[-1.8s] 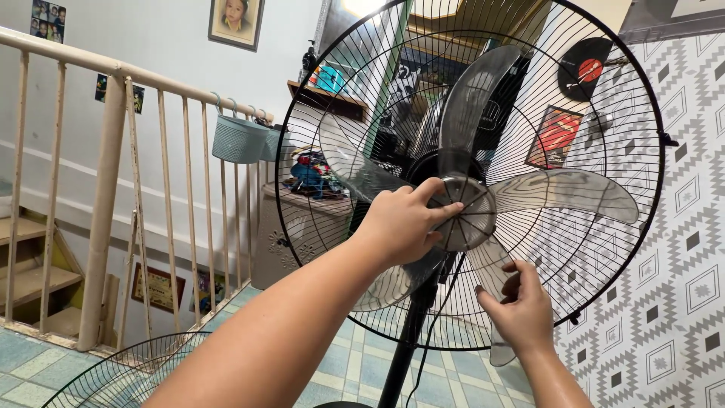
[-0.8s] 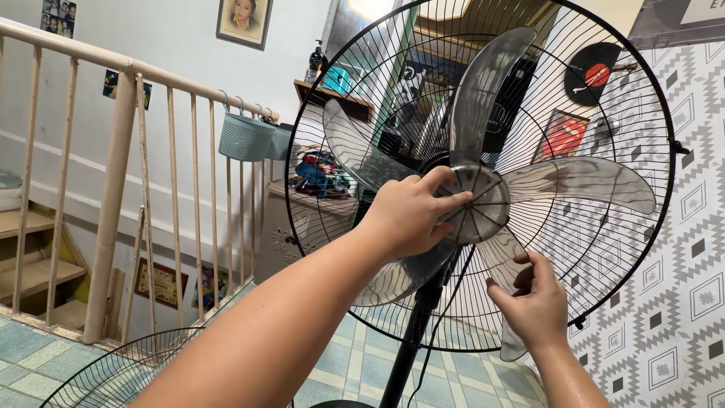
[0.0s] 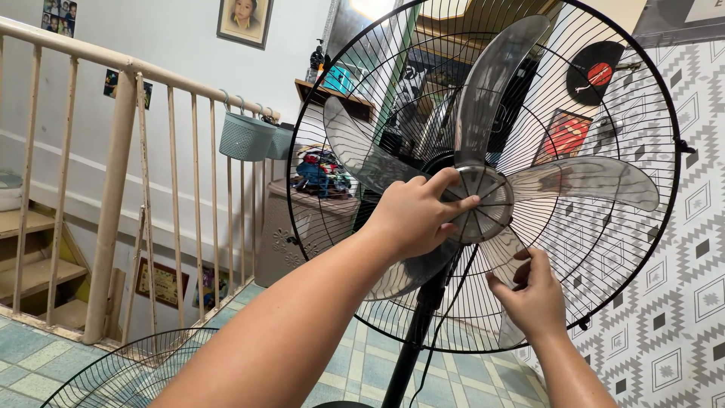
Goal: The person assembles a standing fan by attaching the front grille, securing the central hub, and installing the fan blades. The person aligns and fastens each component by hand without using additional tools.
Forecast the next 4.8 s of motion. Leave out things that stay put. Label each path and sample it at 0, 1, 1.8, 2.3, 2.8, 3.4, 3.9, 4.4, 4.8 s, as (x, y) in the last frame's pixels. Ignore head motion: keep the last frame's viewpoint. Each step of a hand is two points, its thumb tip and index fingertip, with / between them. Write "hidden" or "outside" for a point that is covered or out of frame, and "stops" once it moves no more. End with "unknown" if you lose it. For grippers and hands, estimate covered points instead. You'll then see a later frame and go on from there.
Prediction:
left hand: (450, 229)/(475, 202) (452, 231)/(474, 204) (442, 227)/(466, 190) (439, 231)/(448, 186) (440, 224)/(458, 188) (451, 227)/(474, 177) (455, 224)/(474, 173) (480, 239)/(477, 175) (479, 236)/(490, 171)
right hand: (487, 276)/(517, 261) (463, 251)/(509, 204) (439, 236)/(480, 176) (441, 240)/(469, 180) (441, 233)/(479, 179) (453, 240)/(483, 189) (470, 213)/(488, 208) (530, 219)/(521, 217) (519, 305)/(538, 298)

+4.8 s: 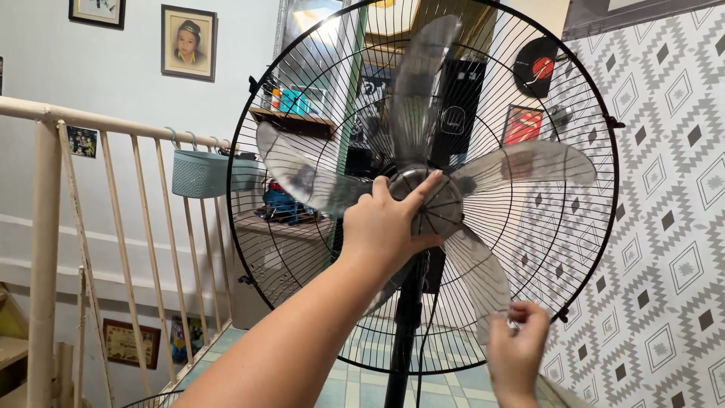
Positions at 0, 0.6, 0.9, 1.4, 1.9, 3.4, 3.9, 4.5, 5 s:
translucent five-blade fan propeller: (426, 205) (429, 205) (425, 204) (412, 204) (413, 205) (406, 201) (407, 202) (414, 213) (410, 212)
left hand: (440, 244)/(439, 171) (439, 235)/(445, 178) (429, 242)/(440, 180) (419, 233)/(418, 171) (405, 249)/(409, 178) (361, 181)/(369, 161) (356, 184)/(369, 175) (358, 213)/(376, 193) (370, 214)/(377, 189)
right hand: (499, 310)/(517, 299) (439, 229)/(445, 183) (433, 225)/(444, 156) (419, 207)/(418, 161) (410, 241)/(406, 160) (392, 222)/(422, 164) (393, 219)/(427, 154) (406, 262)/(413, 163) (413, 216)/(413, 169)

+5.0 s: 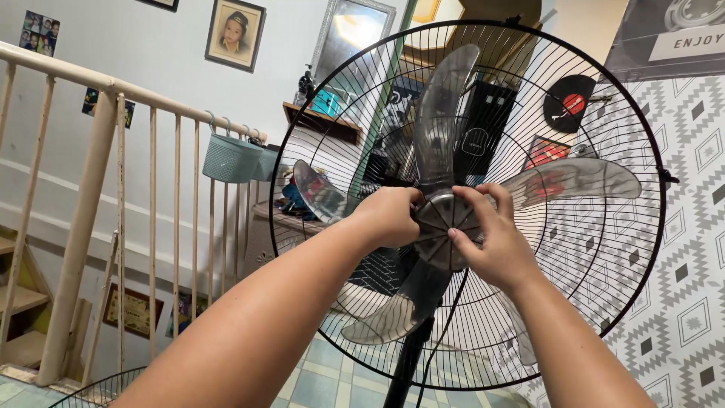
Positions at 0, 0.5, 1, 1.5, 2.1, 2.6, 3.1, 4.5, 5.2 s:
left hand: (412, 226)/(420, 204) (414, 233)/(424, 211) (409, 231)/(414, 189) (425, 253)/(452, 204) (413, 242)/(423, 227) (410, 269)/(402, 263) (419, 256)/(422, 250) (439, 239)/(458, 223) (418, 240)/(419, 243)
right hand: (453, 234)/(458, 192) (431, 266)/(457, 189) (451, 235)/(483, 231) (448, 231)/(479, 201) (447, 219)/(464, 226) (443, 228)/(484, 197) (450, 232)/(448, 190) (431, 256)/(447, 181) (435, 243)/(446, 182)

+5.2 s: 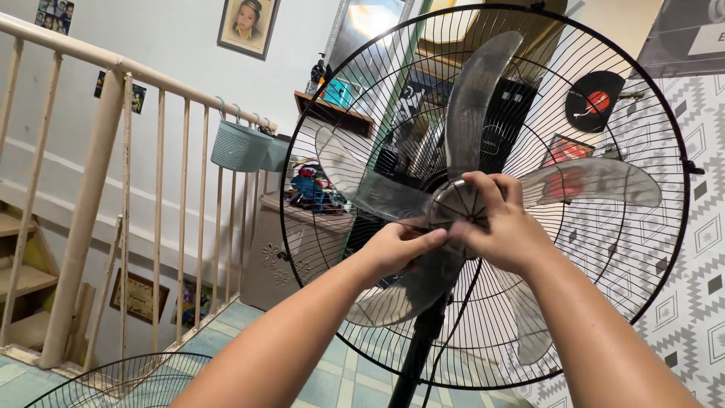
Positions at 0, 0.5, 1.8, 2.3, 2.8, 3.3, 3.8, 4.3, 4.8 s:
black blade lock knob: (423, 246) (418, 249) hidden hidden hidden hidden hidden (479, 225) (475, 224)
left hand: (437, 237)/(437, 241) (437, 242)/(456, 224) (462, 236)/(458, 232) (474, 227)/(472, 210) (468, 233)/(467, 218) (459, 227)/(454, 226) (473, 249)/(478, 198) (477, 247)/(488, 206) (453, 260)/(452, 171)
right hand: (456, 241)/(471, 175) (453, 258)/(472, 173) (466, 233)/(466, 180) (467, 242)/(477, 180) (462, 242)/(479, 180) (456, 241)/(476, 178) (478, 249)/(489, 186) (486, 249)/(500, 198) (459, 229)/(486, 203)

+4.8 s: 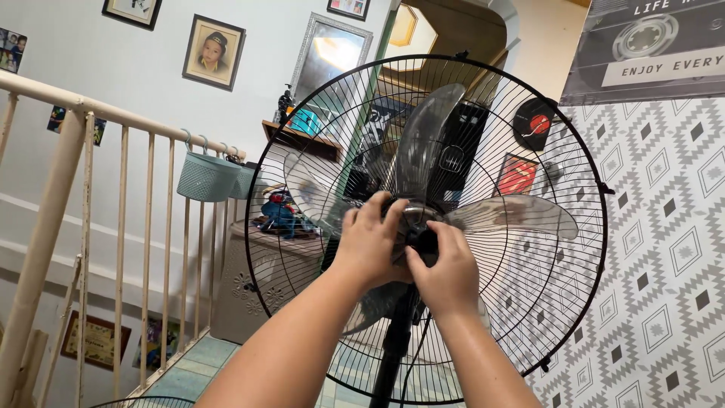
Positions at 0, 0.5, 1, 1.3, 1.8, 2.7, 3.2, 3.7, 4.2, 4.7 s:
black blade lock knob: (423, 243) (423, 243) (424, 248) (419, 248) (418, 248) (418, 249) (414, 251) (416, 250) (418, 251) (412, 255)
right hand: (410, 248)/(431, 224) (422, 262)/(424, 230) (421, 262)/(424, 232) (416, 263)/(416, 232) (412, 259)/(426, 231) (410, 250)/(437, 217) (416, 269)/(411, 242) (412, 255)/(432, 228) (416, 255)/(425, 227) (410, 259)/(405, 242)

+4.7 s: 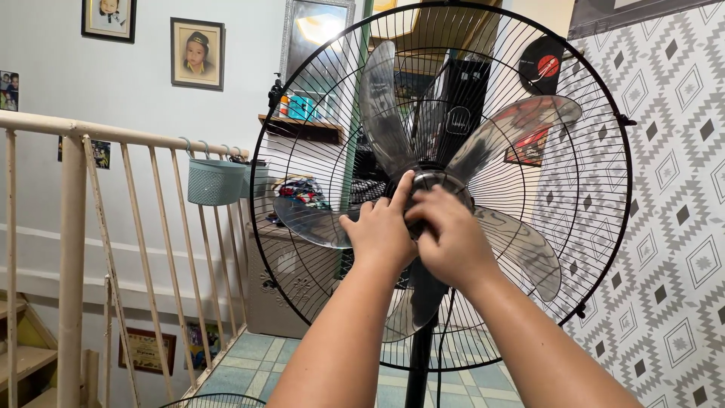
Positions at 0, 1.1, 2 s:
right hand: (423, 229)/(415, 212) (412, 215)/(442, 186) (413, 227)/(408, 221)

